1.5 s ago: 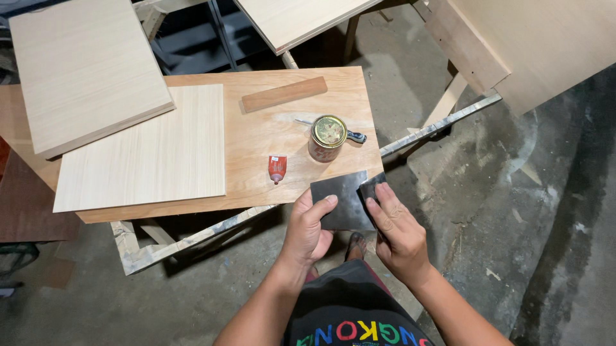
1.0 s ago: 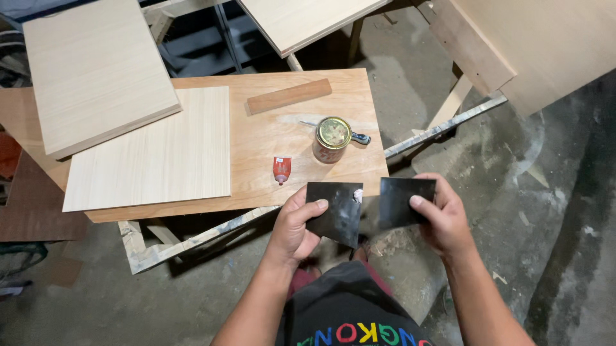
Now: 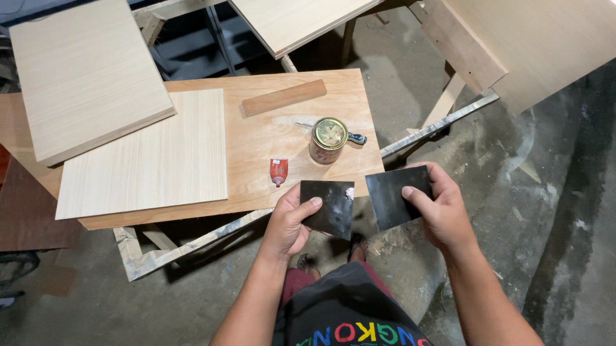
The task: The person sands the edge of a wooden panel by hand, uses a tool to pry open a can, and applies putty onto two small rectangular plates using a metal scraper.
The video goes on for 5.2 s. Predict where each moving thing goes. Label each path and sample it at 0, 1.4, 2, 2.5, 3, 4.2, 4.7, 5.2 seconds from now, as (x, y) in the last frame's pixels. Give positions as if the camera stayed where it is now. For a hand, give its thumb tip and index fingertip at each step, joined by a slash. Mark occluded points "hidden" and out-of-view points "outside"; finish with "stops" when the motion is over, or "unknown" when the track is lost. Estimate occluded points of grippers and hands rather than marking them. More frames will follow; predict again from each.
rectangular metal scraper plate: (327, 208) (332, 211) (326, 195) (341, 194) (341, 192) (347, 206) (341, 208) (338, 211)
rectangular metal scraper plate: (398, 197) (386, 199) (400, 203) (414, 199) (382, 209) (398, 187) (410, 196) (397, 202)
left hand: (321, 197)/(321, 187) (330, 203)/(330, 197) (322, 187)/(320, 178) (335, 190)/(334, 182) (336, 189)/(332, 174) (345, 198)/(343, 189) (340, 199)/(340, 195) (338, 202)/(339, 199)
right hand: (405, 189)/(405, 170) (392, 195)/(387, 176) (405, 198)/(409, 187) (417, 208)/(417, 180) (387, 227)/(382, 211) (400, 193)/(398, 173) (416, 195)/(414, 171) (406, 200)/(398, 181)

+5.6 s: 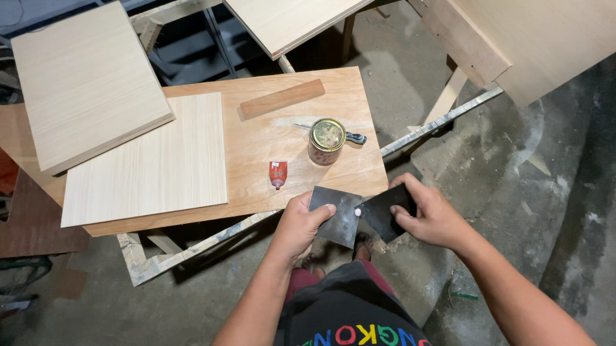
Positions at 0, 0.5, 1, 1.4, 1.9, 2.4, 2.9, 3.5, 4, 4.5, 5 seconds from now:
rectangular metal scraper plate: (389, 211) (382, 209) (372, 210) (370, 216) (367, 214) (363, 214) (367, 212) stops
left hand: (337, 205)/(336, 202) (328, 199)/(329, 197) (327, 207)/(329, 197) (327, 208)/(328, 200) (327, 212)/(329, 202) (327, 210)/(329, 200) (324, 207)/(325, 197) (326, 203)/(328, 193) (328, 202)/(328, 194) stops
right hand: (398, 211)/(391, 190) (392, 216)/(389, 203) (394, 229)/(359, 219) (391, 235)/(356, 228) (389, 234)/(356, 227) (381, 234)/(350, 228) (385, 233)/(355, 224) (382, 232)/(354, 222) (386, 229)/(358, 219) (394, 229)/(363, 220) (386, 232)/(354, 224)

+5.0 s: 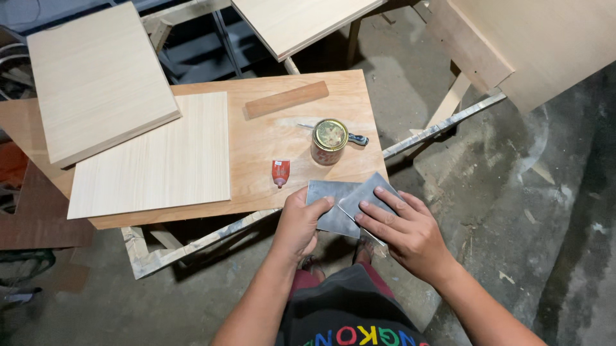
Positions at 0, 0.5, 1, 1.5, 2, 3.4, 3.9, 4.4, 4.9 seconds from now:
rectangular metal scraper plate: (371, 203) (374, 206) (395, 210) (385, 202) (365, 212) (369, 179) (382, 205) (395, 198) (386, 203)
left hand: (334, 196)/(332, 190) (335, 197)/(333, 195) (334, 197)/(337, 194) (336, 194)/(341, 200) (325, 185)/(332, 196) (324, 181)/(327, 176) (329, 195)/(333, 187) (324, 190)/(327, 192) (328, 189)/(329, 194)
right hand: (386, 227)/(355, 219) (388, 232)/(359, 223) (403, 212)/(396, 193) (390, 198)/(387, 182) (365, 206)/(360, 197) (385, 194)/(362, 179) (383, 200)/(379, 186) (399, 193)/(396, 170) (392, 197)/(384, 181)

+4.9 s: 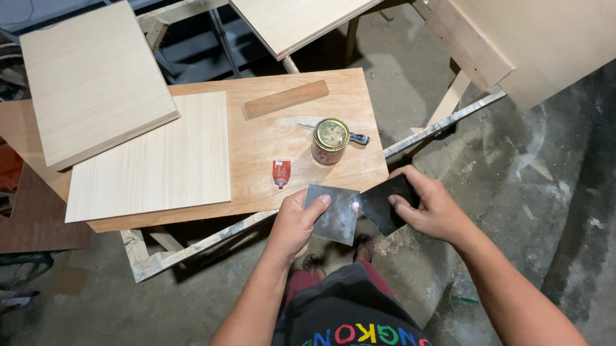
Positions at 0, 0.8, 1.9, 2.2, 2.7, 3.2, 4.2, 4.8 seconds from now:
rectangular metal scraper plate: (331, 212) (327, 204) (331, 208) (336, 213) (333, 214) (316, 200) (338, 221) (327, 214)
rectangular metal scraper plate: (389, 204) (379, 218) (407, 198) (397, 198) (389, 202) (381, 203) (385, 204) (389, 203)
left hand: (331, 190)/(332, 195) (321, 186)/(324, 188) (325, 188)/(328, 190) (336, 189)/(336, 200) (333, 191)/(335, 199) (307, 185)/(309, 185) (334, 198)/(337, 191) (324, 192)/(328, 197)
right hand: (395, 198)/(388, 182) (378, 208)/(368, 195) (416, 192)/(416, 175) (405, 192)/(401, 180) (396, 194)/(390, 183) (387, 212)/(383, 202) (393, 191)/(389, 173) (396, 196)/(392, 176)

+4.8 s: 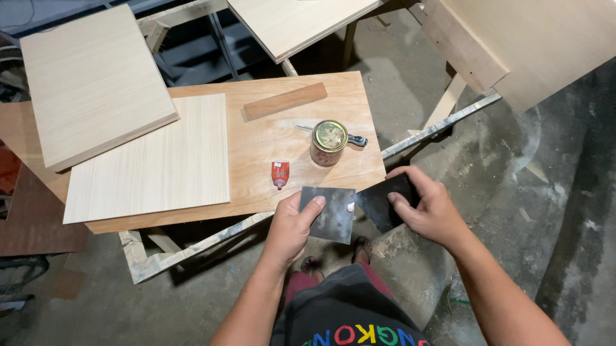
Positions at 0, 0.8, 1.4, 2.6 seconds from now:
rectangular metal scraper plate: (326, 213) (329, 212) (331, 212) (441, 202)
rectangular metal scraper plate: (387, 203) (379, 214) (375, 207) (518, 199)
left hand: (323, 192)/(326, 197) (325, 187)/(329, 195) (328, 193)/(332, 194) (441, 184)/(440, 188)
right hand: (394, 196)/(390, 176) (388, 210)/(382, 195) (388, 227)/(362, 219) (528, 221)/(499, 210)

